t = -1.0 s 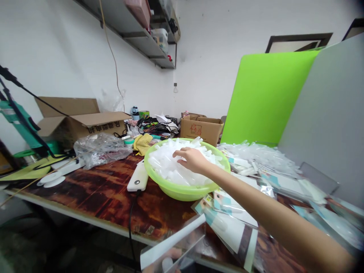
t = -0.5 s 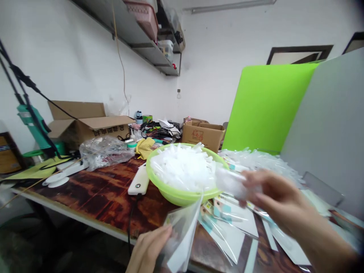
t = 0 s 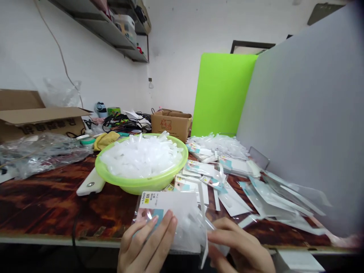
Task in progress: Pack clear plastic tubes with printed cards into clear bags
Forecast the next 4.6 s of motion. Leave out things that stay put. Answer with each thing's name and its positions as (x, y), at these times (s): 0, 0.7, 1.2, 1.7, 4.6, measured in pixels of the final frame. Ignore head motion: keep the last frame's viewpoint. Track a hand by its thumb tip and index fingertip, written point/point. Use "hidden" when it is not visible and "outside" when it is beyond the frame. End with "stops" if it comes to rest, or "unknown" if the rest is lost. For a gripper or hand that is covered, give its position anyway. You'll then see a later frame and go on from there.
clear bag with printed card: (171, 220) (196, 241) (236, 272) (268, 249) (267, 198)
bunch of clear plastic tubes: (202, 231) (206, 246) outside (274, 246) hidden
clear bag with printed card: hidden (191, 189) (191, 189) (191, 189) (165, 219)
left hand: (162, 239)/(175, 221) (193, 261)/(206, 248) outside/(226, 261) (245, 251)/(232, 198) (135, 225)/(154, 210)
right hand: (214, 243)/(210, 236) (221, 245)/(207, 222) unknown

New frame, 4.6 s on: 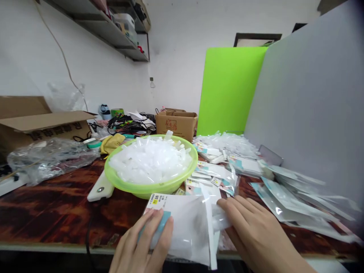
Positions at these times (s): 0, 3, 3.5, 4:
clear bag with printed card: (179, 226) (226, 270) outside (272, 187)
bunch of clear plastic tubes: (216, 220) outside outside (271, 188)
left hand: (151, 237)/(170, 220) (206, 265)/(204, 233) outside/(240, 243) (208, 205)/(208, 189)

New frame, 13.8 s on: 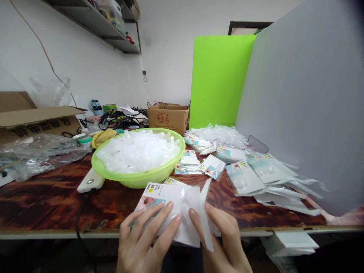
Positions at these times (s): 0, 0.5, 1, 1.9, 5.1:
clear bag with printed card: (171, 212) (178, 228) (180, 238) (212, 228) (220, 179)
bunch of clear plastic tubes: (192, 209) (195, 222) (189, 238) (204, 233) hidden
clear bag with printed card: (176, 183) (176, 183) (176, 183) (176, 183) (146, 225)
left hand: (159, 231)/(176, 221) (167, 245)/(181, 234) (169, 250)/(181, 231) (208, 254)/(214, 242) (132, 248)/(150, 226)
right hand: (203, 235)/(189, 217) (212, 224)/(217, 207) outside/(199, 241) (225, 270)/(216, 232) (173, 243)/(162, 234)

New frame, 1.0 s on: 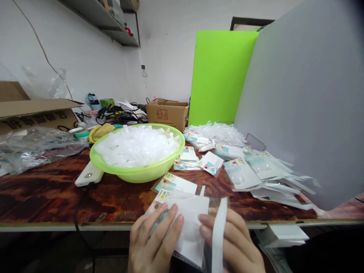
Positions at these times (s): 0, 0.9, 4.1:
clear bag with printed card: (182, 226) (213, 217) (220, 172)
bunch of clear plastic tubes: (189, 227) (203, 223) hidden
clear bag with printed card: (177, 185) (177, 185) (149, 216)
left hand: (169, 240)/(180, 222) (206, 242)/(212, 232) (134, 237)/(151, 217)
right hand: (216, 269)/(199, 230) (223, 256)/(215, 223) (173, 232)/(162, 224)

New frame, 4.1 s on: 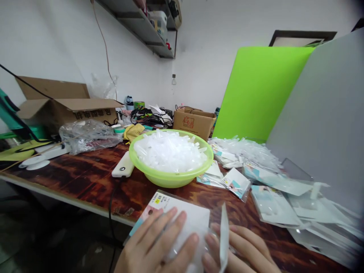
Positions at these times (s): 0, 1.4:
clear bag with printed card: (176, 227) (305, 224)
bunch of clear plastic tubes: (188, 246) (315, 229)
left hand: (175, 250)/(188, 232) (263, 227)/(259, 199)
right hand: (213, 259)/(200, 244) (363, 240)/(352, 236)

